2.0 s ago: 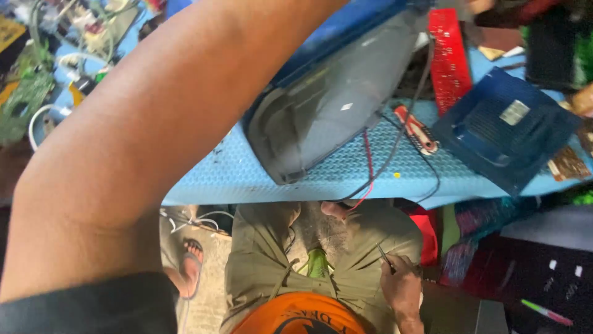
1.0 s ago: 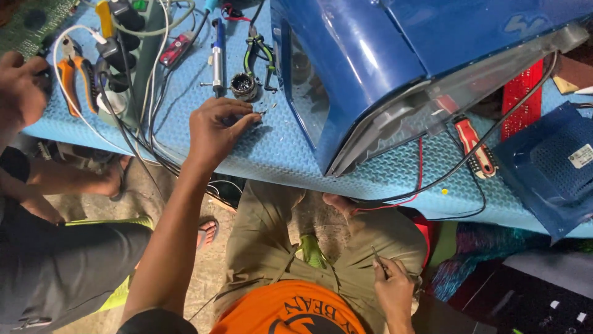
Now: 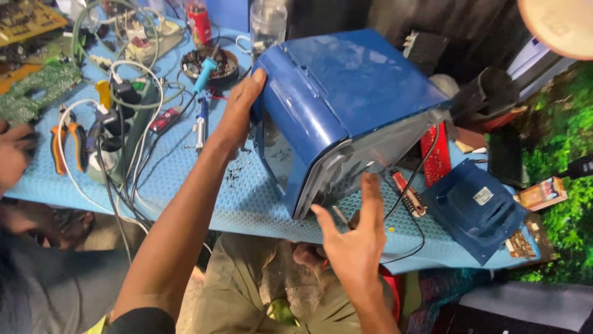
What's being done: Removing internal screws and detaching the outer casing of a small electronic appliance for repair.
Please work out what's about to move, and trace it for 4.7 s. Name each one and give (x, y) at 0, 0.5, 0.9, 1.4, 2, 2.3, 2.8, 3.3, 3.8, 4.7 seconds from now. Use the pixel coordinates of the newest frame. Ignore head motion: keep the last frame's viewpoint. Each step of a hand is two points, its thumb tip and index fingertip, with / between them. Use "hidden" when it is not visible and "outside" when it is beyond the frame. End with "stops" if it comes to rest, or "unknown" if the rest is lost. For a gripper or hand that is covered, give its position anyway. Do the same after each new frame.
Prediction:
blue mini oven with windowed door: (345, 111) (338, 126) (330, 130) (339, 146) (348, 148) (350, 146) (360, 146) (364, 150) (371, 151) (365, 154)
long metal screwdriver shaft: (342, 217) (365, 201) (370, 205) (392, 209) (414, 214) (430, 220) (406, 216) (382, 212) (389, 220) hidden
left hand: (261, 74)/(267, 83) (258, 108)/(266, 81) (240, 142)/(259, 122) (249, 183)/(268, 174) (228, 227)/(268, 193) (204, 267)/(255, 228) (190, 280)/(243, 272) (204, 308)/(257, 289) (226, 241)/(252, 223) (299, 171)/(286, 130)
right hand: (316, 210)/(365, 175) (344, 214)/(378, 171) (356, 208)/(383, 169) (365, 205)/(391, 166) (405, 224)/(405, 220) (416, 233)/(426, 218) (357, 181)/(394, 167) (371, 186)/(394, 169) (379, 189)/(404, 173) (386, 201)/(419, 185)

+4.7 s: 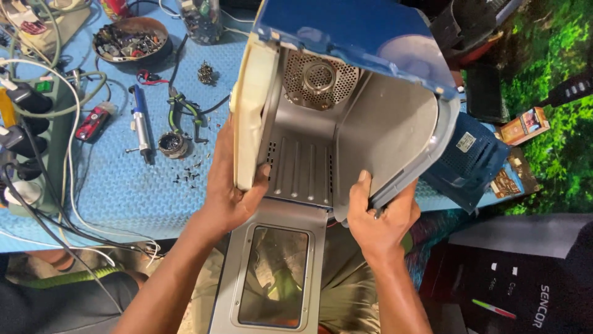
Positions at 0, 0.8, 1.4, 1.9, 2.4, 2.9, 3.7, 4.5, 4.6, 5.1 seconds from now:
blue mini oven with windowed door: (338, 121) (325, 114) (327, 119) (323, 129) (325, 129) (319, 125) (303, 127) (285, 129) (280, 127) (271, 132)
long metal screwdriver shaft: hidden hidden hidden (427, 193) (495, 152) (447, 115) (430, 116) (432, 114) (429, 110) (410, 108)
left hand: (262, 166)/(231, 121) (261, 161)/(225, 117) (289, 138)/outside (275, 112)/(277, 50) (283, 110)/(281, 57) (284, 109)/(281, 62) (279, 118)/(275, 63) (259, 135)/(262, 81) (258, 138)/(260, 82) (254, 140)/(251, 85)
right hand: (370, 178)/(406, 156) (372, 151)/(399, 123) (371, 169)/(392, 152) (426, 207)/(423, 197) (506, 186)/(515, 156) (470, 158)/(468, 132) (456, 158)/(454, 131) (459, 146)/(435, 167) (456, 143)/(424, 149) (447, 159)/(450, 94)

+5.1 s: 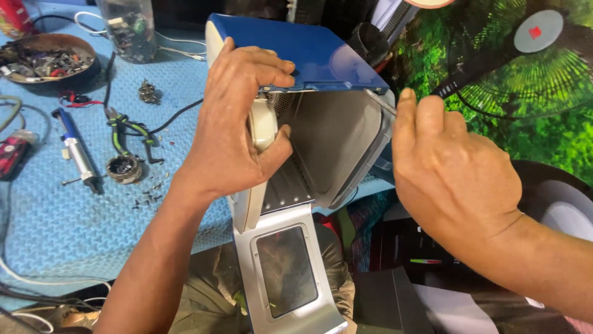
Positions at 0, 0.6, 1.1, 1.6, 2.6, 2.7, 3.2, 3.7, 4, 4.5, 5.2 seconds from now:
blue mini oven with windowed door: (301, 125) (307, 147) (289, 129) (285, 122) (292, 113) (290, 110) (289, 108) (286, 110) (285, 109) (292, 111) (295, 115)
long metal screwdriver shaft: (382, 103) (380, 107) (390, 116) (396, 120) (420, 157) (424, 153) (415, 157) (416, 159) (414, 162) (416, 165) (423, 161)
left hand: (282, 135)/(287, 90) (337, 121)/(334, 90) (359, 93)/(365, 92) (347, 94)/(355, 106) (366, 80)/(362, 105) (367, 82)/(361, 104) (372, 89)/(366, 96) (366, 84)/(365, 98) (365, 84)/(364, 100) (365, 91)/(366, 100) (372, 95)/(368, 91)
right hand: (411, 133)/(406, 91) (415, 135)/(395, 114) (407, 124)/(406, 127) (415, 128)/(412, 128) (423, 148)/(428, 146) (427, 149)/(444, 147) (414, 150)/(423, 152) (413, 163)/(426, 148) (402, 166)/(431, 177) (421, 179)/(459, 191) (424, 185)/(475, 194)

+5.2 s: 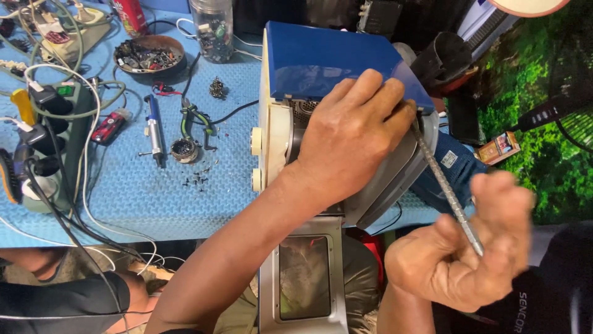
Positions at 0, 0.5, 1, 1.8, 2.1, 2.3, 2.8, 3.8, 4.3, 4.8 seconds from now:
blue mini oven with windowed door: (334, 121) (325, 125) (329, 125) (341, 130) (341, 130) (341, 130) (341, 130) (344, 134) stops
long metal screwdriver shaft: (448, 190) (440, 203) (447, 202) (499, 225) (490, 228) (473, 220) (456, 211) (342, 165) (347, 173) (315, 159)
left hand: (408, 108)/(405, 103) (400, 101)/(396, 121) (403, 109)/(394, 130) (374, 156)/(383, 144) (220, 142)/(215, 142) (198, 173)/(199, 167) (184, 132)/(175, 115) (322, 136)/(316, 83) (324, 138)/(309, 100) (324, 143)/(308, 106)
right hand: (449, 221)/(502, 245) (442, 232)/(488, 244) (467, 233)/(501, 238) (533, 281)/(544, 257) (526, 284)/(530, 253) unknown

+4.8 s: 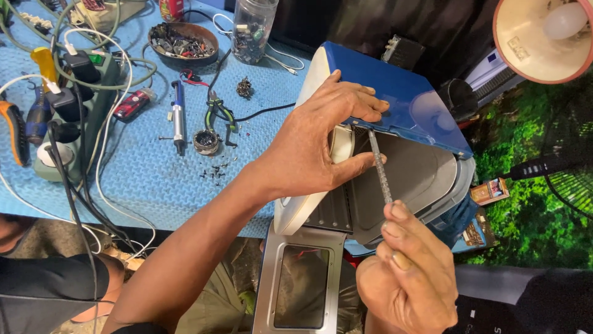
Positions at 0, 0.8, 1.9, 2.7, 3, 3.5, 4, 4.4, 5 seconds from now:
blue mini oven with windowed door: (372, 156) (385, 151) (383, 154) (371, 165) (353, 161) (353, 156) (350, 152) (353, 144) (353, 140)
long metal screwdriver shaft: (382, 174) (388, 182) (402, 193) (360, 223) (349, 216) (375, 205) (360, 155) (371, 157) (372, 131)
left hand: (380, 160)/(377, 125) (379, 158)/(394, 136) (402, 173)/(413, 141) (399, 168)/(404, 151) (400, 172)/(403, 150) (421, 152)/(418, 138) (429, 151)/(416, 141) (420, 121)/(415, 108) (426, 102)/(415, 90)
right hand: (386, 246)/(398, 255) (376, 256)/(388, 249) (375, 260)/(412, 264) (454, 243)/(502, 242) (374, 218)/(405, 196) (404, 197)/(411, 186) (406, 189)/(407, 192) (411, 177)/(413, 166) (399, 170)/(411, 143)

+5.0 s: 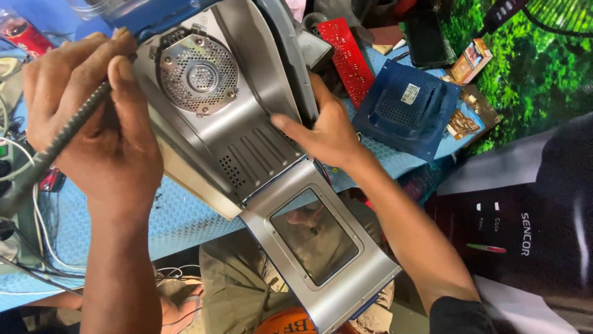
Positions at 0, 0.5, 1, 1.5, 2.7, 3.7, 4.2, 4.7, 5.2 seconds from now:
blue mini oven with windowed door: (227, 107) (216, 121) (246, 110) (235, 114) (202, 98) (233, 92) (205, 96) (147, 120) (135, 127)
long metal screwdriver shaft: (60, 139) outside (105, 102) outside (73, 176) (30, 142) (148, 122) (153, 110) (157, 94)
red and white screwdriver handle: hidden hidden (350, 119) (342, 123) (339, 177) (385, 186) (369, 182) (268, 211) (229, 143)
left hand: (113, 60)/(133, 40) (77, 77)/(106, 52) (122, 85)/(132, 64) (75, 75)/(114, 51) (89, 86)/(110, 86) (98, 92)/(105, 104) (107, 54)/(121, 67) (116, 58)/(103, 80) (100, 74)/(107, 76)
right hand: (277, 117)/(290, 75) (333, 135)/(323, 114) (340, 127)/(342, 108) (334, 127)/(335, 110) (327, 179)/(332, 156) (374, 190)/(380, 168) (355, 194)/(356, 148) (285, 219)/(264, 130) (286, 150)/(232, 113)

